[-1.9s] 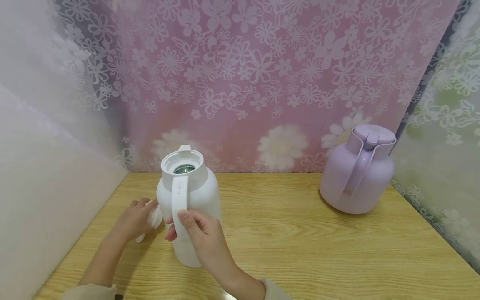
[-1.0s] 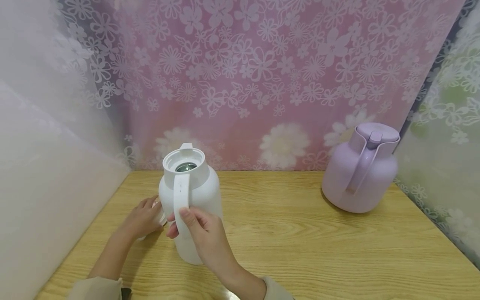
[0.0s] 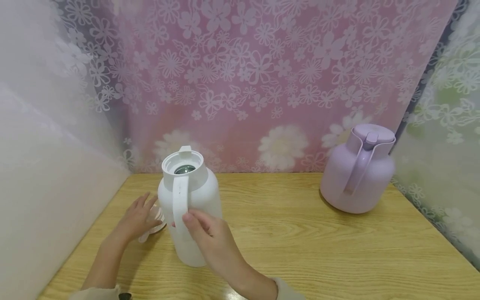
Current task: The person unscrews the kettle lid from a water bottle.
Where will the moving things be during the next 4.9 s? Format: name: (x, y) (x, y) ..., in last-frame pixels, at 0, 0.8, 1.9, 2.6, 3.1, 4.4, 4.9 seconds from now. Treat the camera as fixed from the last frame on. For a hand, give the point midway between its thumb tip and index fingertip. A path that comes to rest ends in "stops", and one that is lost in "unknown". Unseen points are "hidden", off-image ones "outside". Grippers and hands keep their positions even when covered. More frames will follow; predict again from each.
left hand: (165, 207) (133, 166) (301, 172) (320, 158) (335, 165) (339, 166) (339, 166)
right hand: (187, 215) (279, 188) (409, 172) (398, 172) (391, 172) stops

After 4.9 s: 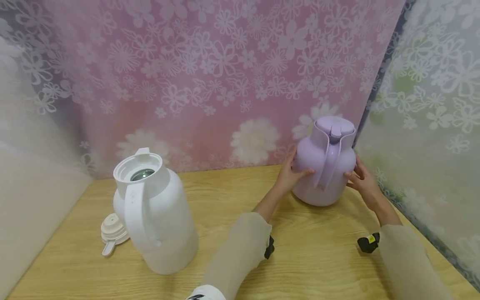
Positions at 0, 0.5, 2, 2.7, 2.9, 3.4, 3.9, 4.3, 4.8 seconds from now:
purple thermos kettle: (324, 167) (321, 174) (303, 192) (289, 202) (285, 205) (281, 208) stops
purple kettle lid: (335, 127) (331, 132) (314, 147) (299, 156) (294, 159) (289, 162) stops
left hand: (308, 158) (304, 166) (285, 191) (271, 203) (268, 206) (264, 209) stops
right hand: (353, 163) (350, 168) (336, 184) (322, 192) (319, 194) (314, 197) stops

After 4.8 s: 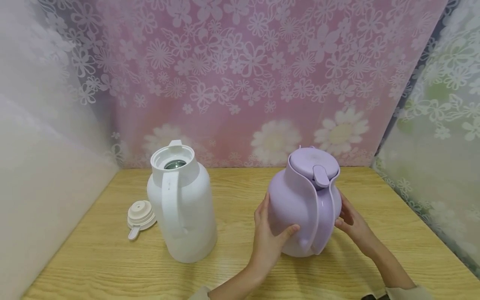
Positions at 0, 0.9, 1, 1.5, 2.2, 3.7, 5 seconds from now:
left hand: (287, 208) (288, 181) (295, 176) (331, 176) stops
right hand: (337, 201) (353, 204) (344, 207) (323, 214) (326, 217) stops

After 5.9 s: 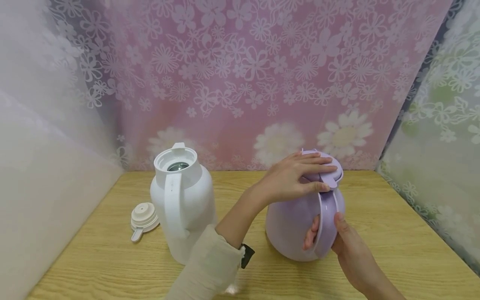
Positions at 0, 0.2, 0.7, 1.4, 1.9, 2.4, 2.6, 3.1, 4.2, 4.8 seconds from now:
left hand: (336, 177) (337, 177) (339, 177) (345, 175) (328, 168) (323, 163) (323, 163) (327, 163) (332, 171) (337, 170)

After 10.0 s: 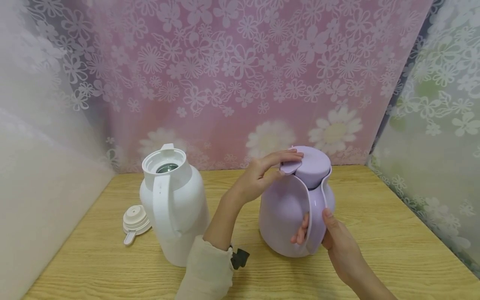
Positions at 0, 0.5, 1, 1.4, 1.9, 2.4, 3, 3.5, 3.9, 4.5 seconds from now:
purple kettle lid: (307, 162) (307, 161) (308, 161) (308, 162) (307, 162) (307, 162) (306, 162) (306, 161) (306, 153) (292, 140)
left hand: (298, 166) (308, 173) (326, 176) (332, 175) (313, 158) (310, 161) (306, 158) (308, 158) (306, 147) (292, 135)

